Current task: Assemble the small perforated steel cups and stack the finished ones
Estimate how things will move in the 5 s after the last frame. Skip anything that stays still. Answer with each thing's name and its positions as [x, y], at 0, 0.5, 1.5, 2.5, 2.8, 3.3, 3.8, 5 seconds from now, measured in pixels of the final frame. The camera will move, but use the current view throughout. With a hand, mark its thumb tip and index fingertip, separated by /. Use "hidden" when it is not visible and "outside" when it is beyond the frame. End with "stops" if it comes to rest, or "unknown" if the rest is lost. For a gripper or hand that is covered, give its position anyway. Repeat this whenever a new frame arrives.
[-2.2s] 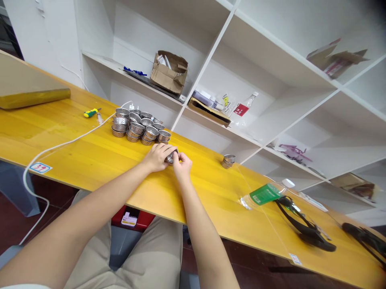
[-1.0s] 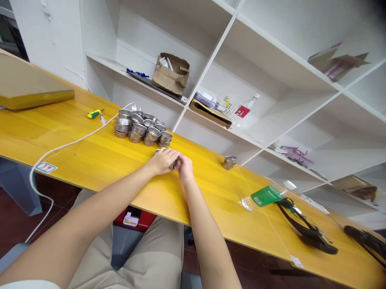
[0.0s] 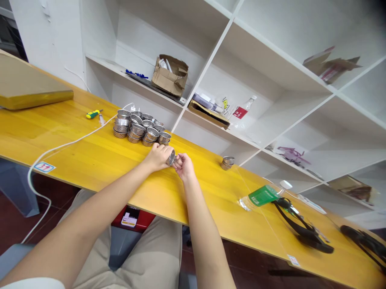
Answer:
small perforated steel cup: [171, 158] [166, 154] [163, 146] [171, 171] stops
left hand: [172, 162]/[173, 153] [171, 162]/[171, 147] [166, 150]/[166, 141] [175, 169]/[174, 162] [172, 159]/[167, 159] [169, 157]/[169, 153] [172, 164]/[178, 152] [174, 161]/[173, 147]
right hand: [178, 153]/[180, 159] [189, 154]/[188, 156] [188, 155]/[184, 156] [180, 163]/[181, 160] [177, 158]/[174, 160] [183, 162]/[183, 159] [178, 156]/[175, 153] [196, 152]/[190, 154]

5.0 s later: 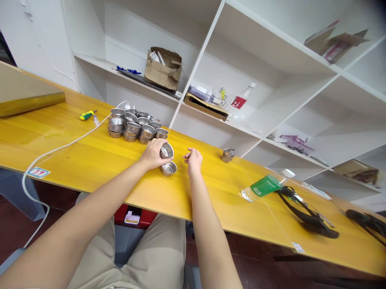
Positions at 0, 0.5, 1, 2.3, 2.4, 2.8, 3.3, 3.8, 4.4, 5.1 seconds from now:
small perforated steel cup: [169, 168] [169, 168] hidden [171, 157] [171, 155] hidden hidden hidden hidden hidden
small perforated steel cup: [166, 151] [168, 153] [173, 164] [170, 152] [171, 150] [170, 147] stops
small perforated steel cup: [156, 153] [156, 153] [156, 153] [156, 150] [157, 151] [161, 156] [169, 160] [166, 159] [169, 158] [164, 151]
left hand: [172, 158]/[169, 143] [173, 158]/[171, 145] [175, 170]/[178, 157] [160, 151]/[156, 149] [162, 154]/[156, 149] [163, 162]/[162, 152] [168, 166]/[176, 154] [168, 165]/[173, 150] [172, 165]/[173, 151] [171, 156]/[167, 145]
right hand: [194, 147]/[188, 150] [185, 160]/[182, 160] [184, 162]/[183, 163] [176, 154]/[177, 155] [177, 154]/[178, 154] [174, 154]/[175, 156] [168, 161]/[168, 159] [168, 153]/[167, 157] [179, 146]/[179, 155] [187, 158]/[183, 159]

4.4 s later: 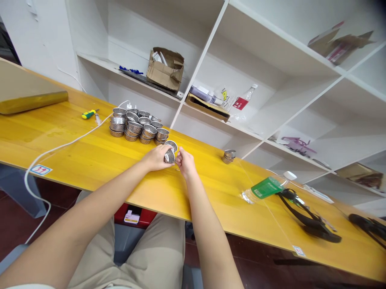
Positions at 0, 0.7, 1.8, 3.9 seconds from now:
small perforated steel cup: [169, 157] [165, 151] [161, 148] [161, 152]
left hand: [172, 164]/[173, 150] [171, 156]/[168, 145] [165, 153]/[164, 143] [166, 155]/[165, 149]
right hand: [179, 145]/[180, 155] [187, 158]/[184, 159] [179, 155]/[180, 155] [120, 232]/[119, 233]

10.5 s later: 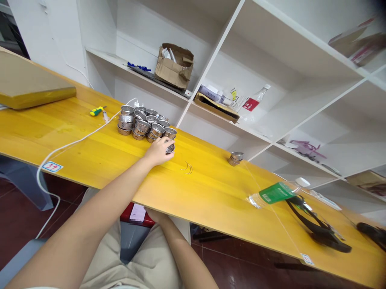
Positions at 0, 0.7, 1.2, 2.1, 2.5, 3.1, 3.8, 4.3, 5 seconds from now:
left hand: [173, 153]/[175, 142] [173, 152]/[175, 142] [173, 152]/[176, 142] [172, 146]/[166, 134] [172, 148]/[166, 133] [172, 148]/[168, 136] stops

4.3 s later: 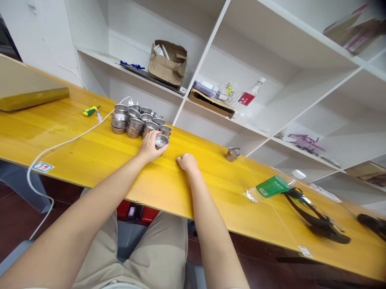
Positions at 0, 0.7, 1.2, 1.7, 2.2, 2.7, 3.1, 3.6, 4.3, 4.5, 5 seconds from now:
small perforated steel cup: [161, 141] [161, 141] [161, 141] [161, 141] [162, 142] [161, 141] [165, 143] [168, 147] [168, 148] [170, 150] [171, 153]
thin curved wire handle: hidden [188, 161] [189, 160] [190, 162] [187, 160] [184, 158] [181, 156] [175, 152] [174, 153] hidden hidden
left hand: [166, 145]/[162, 134] [166, 145]/[162, 134] [166, 145]/[162, 134] [166, 145]/[161, 134] [166, 147]/[162, 134] [165, 147]/[161, 133] [166, 149]/[166, 134] [170, 155]/[171, 137] [169, 155]/[172, 139] [170, 157]/[174, 141] [175, 161]/[176, 146]
right hand: [180, 158]/[182, 160] [189, 156]/[187, 161] [190, 156]/[190, 157] [191, 160]/[191, 159] [188, 163]/[191, 163] [190, 150]/[188, 152] [188, 137]/[186, 147] [178, 139]/[180, 150] [178, 141]/[180, 150] [177, 142]/[180, 152] [175, 144]/[180, 154]

